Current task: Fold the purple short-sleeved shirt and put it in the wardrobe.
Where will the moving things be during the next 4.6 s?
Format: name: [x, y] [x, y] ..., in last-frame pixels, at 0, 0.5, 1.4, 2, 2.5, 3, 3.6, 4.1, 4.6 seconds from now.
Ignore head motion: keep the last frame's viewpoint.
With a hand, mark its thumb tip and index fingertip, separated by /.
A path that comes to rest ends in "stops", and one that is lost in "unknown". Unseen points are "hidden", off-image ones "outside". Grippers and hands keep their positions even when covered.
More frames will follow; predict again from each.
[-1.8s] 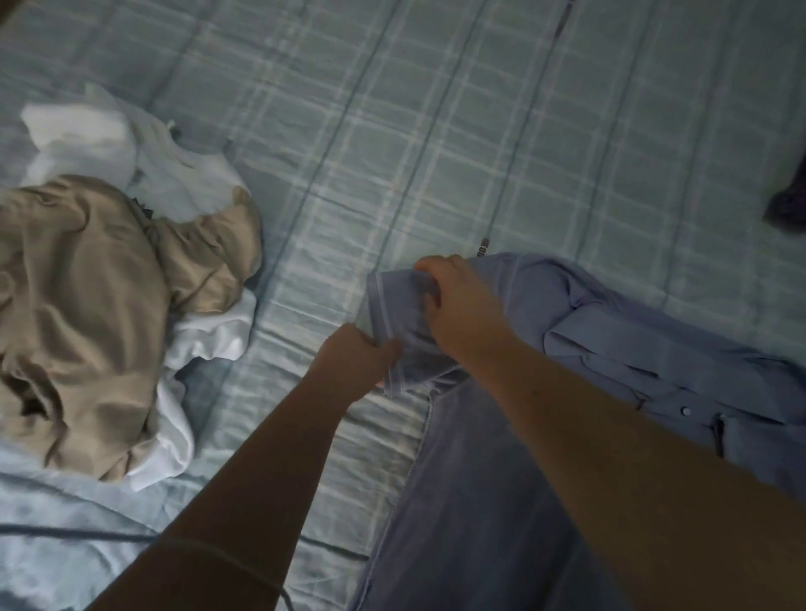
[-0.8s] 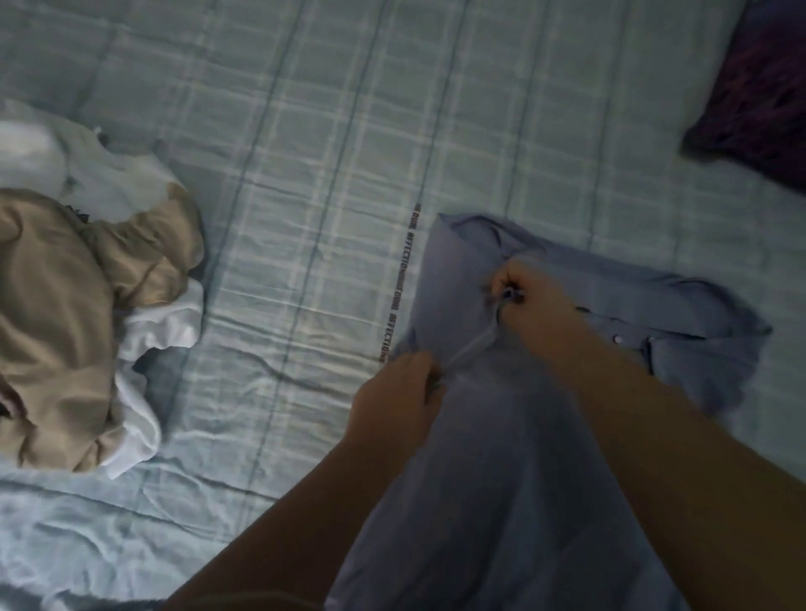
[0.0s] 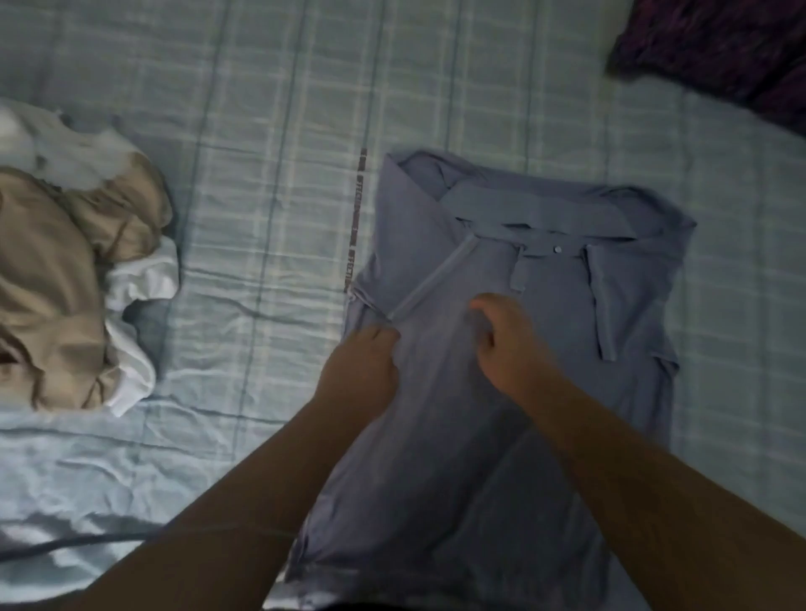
purple short-sleeved shirt: [491, 391] [491, 391] [517, 384] [550, 358] [540, 287] [517, 275] [518, 272] [515, 276] [526, 257]
left hand: [386, 360]/[394, 337] [337, 509]/[323, 472] [324, 552]/[322, 556] [339, 397]/[351, 389] [360, 178]/[367, 175] [381, 134]/[394, 135] [473, 186]/[469, 156] [464, 198]/[461, 160] [406, 296]/[404, 261]
right hand: [484, 331]/[478, 305] [658, 576]/[670, 548] outside/[652, 607] [774, 473]/[762, 466] [773, 236]/[773, 220] [713, 196]/[703, 191] [605, 218]/[611, 192] [593, 228]/[605, 197] [632, 323]/[650, 290]

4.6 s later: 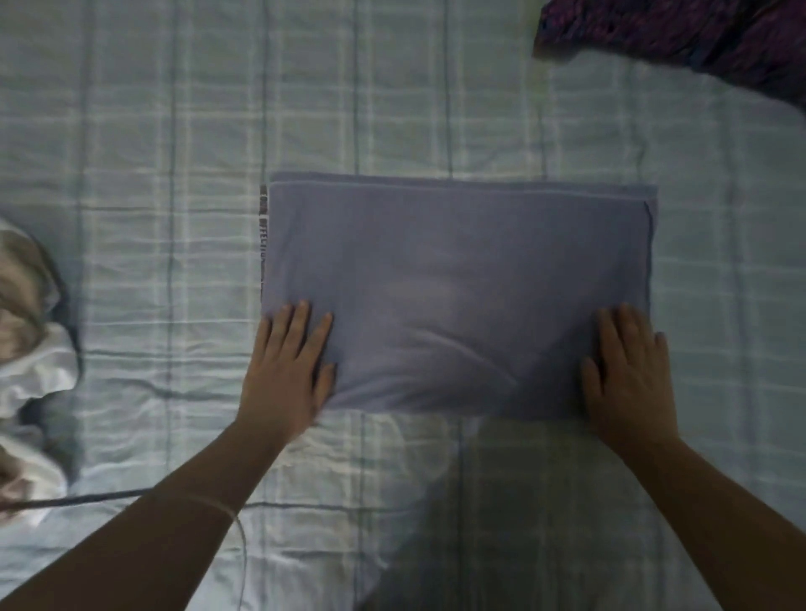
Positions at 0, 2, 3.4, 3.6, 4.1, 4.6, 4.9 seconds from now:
purple short-sleeved shirt: [460, 296] [455, 272] [356, 295] [354, 297] [362, 315] [408, 426] [412, 441]
left hand: [330, 358]/[326, 316] [619, 200]/[611, 174] [277, 361]/[251, 363] [285, 368]/[270, 370] [290, 387]/[287, 394] [339, 537]/[332, 523] [341, 558]/[320, 535]
right hand: [589, 359]/[608, 316] [571, 387]/[576, 375] [426, 394]/[443, 377] [419, 381]/[433, 386] [463, 387]/[461, 412] [508, 513]/[515, 530] [510, 529]/[519, 510]

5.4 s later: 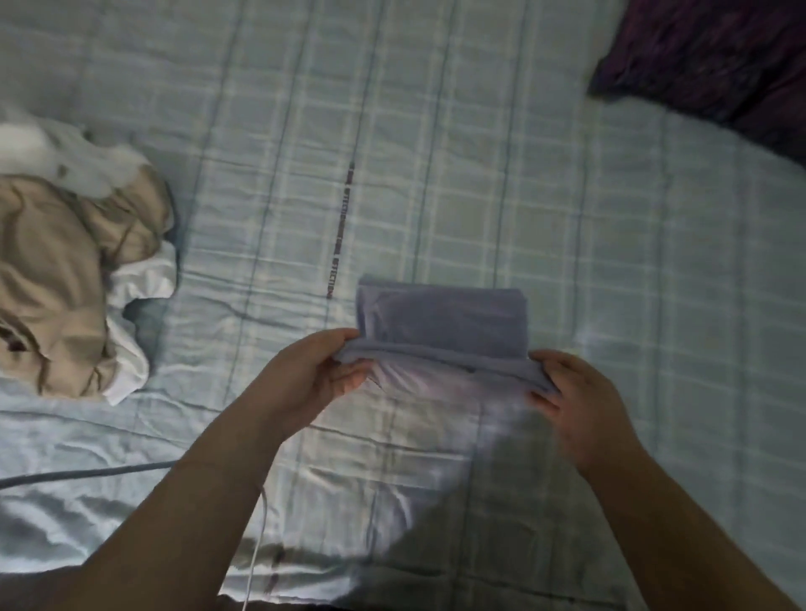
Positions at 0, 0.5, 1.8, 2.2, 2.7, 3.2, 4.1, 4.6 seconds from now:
purple short-sleeved shirt: [443, 343] [440, 330] [447, 328] [460, 337] [295, 507] hidden hidden hidden
left hand: [344, 338]/[360, 338] [359, 305]/[351, 288] [385, 327]/[365, 337] [356, 351]/[368, 335] unknown
right hand: [544, 362]/[534, 355] [526, 312]/[539, 294] [506, 335]/[512, 344] [545, 372]/[535, 357] outside unknown

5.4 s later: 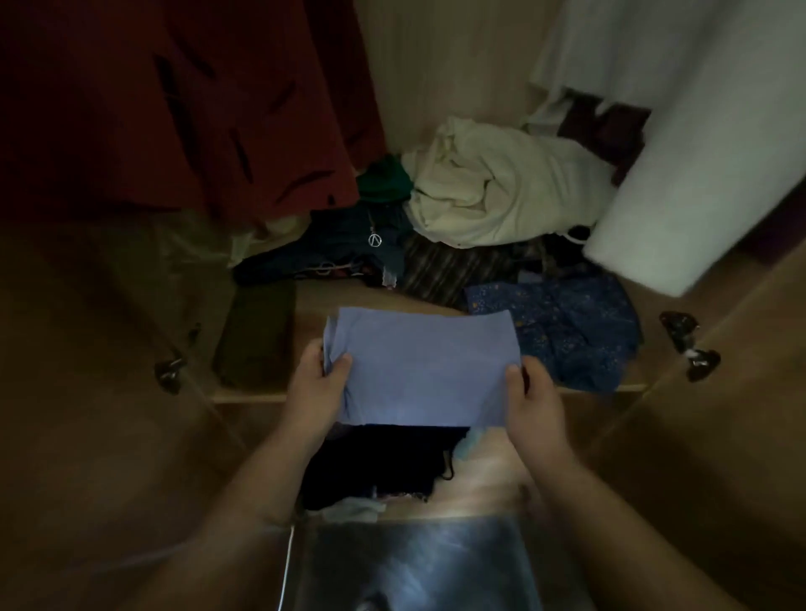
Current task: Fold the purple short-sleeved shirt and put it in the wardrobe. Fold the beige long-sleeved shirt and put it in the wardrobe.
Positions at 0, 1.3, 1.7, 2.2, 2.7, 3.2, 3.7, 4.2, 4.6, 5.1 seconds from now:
purple short-sleeved shirt: [424, 368] [420, 355] [443, 353] [443, 353] hidden hidden hidden hidden hidden hidden
left hand: [348, 350]/[345, 340] [405, 351]/[403, 326] [481, 428]/[491, 400] outside unknown
right hand: [510, 362]/[501, 370] [458, 355]/[467, 334] [556, 494]/[573, 459] outside unknown

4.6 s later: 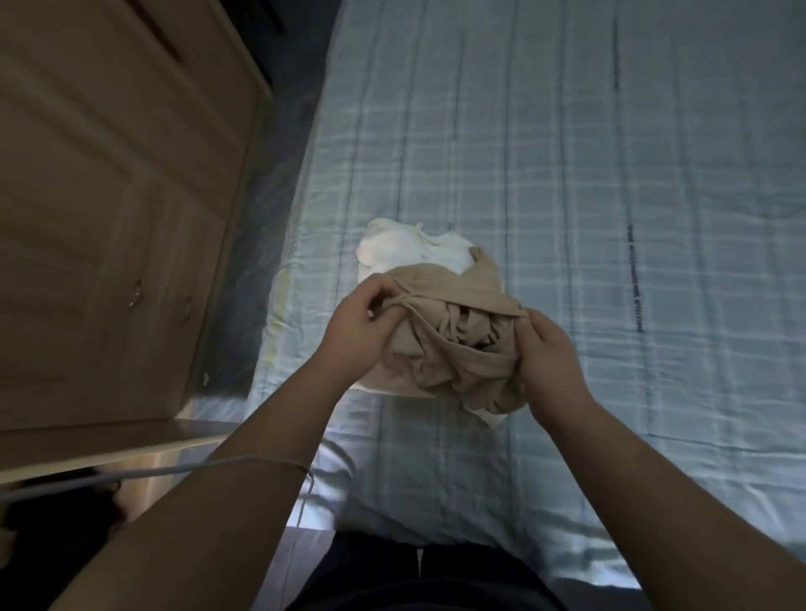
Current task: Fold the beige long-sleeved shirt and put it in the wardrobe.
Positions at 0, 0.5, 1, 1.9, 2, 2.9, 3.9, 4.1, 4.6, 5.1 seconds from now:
beige long-sleeved shirt: [453, 334] [454, 401] outside outside outside outside outside outside outside outside
left hand: [403, 309]/[402, 304] [332, 418]/[339, 354] outside unknown
right hand: [519, 315]/[496, 311] [604, 324]/[548, 329] unknown

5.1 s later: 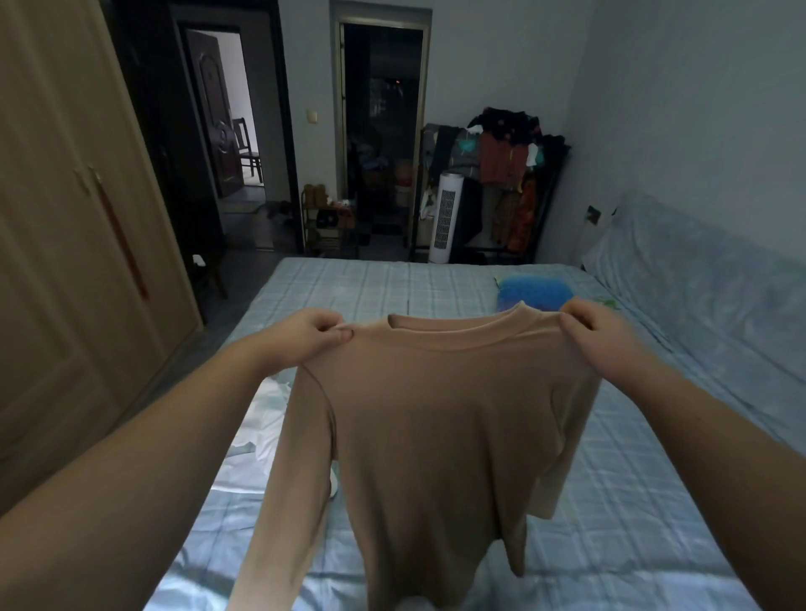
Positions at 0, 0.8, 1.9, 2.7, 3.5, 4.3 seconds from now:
beige long-sleeved shirt: [435, 454] [545, 393] [498, 445] [496, 440] [499, 450] [498, 455]
left hand: [350, 332]/[337, 346] [453, 311]/[438, 321] [441, 384]/[441, 387] [470, 403]/[459, 388] [481, 475]/[474, 458] [465, 549]/[463, 554]
right hand: [559, 317]/[558, 331] [660, 301]/[658, 302] [521, 383]/[523, 387] [508, 402]/[511, 391] [534, 466]/[526, 453] [592, 545]/[599, 552]

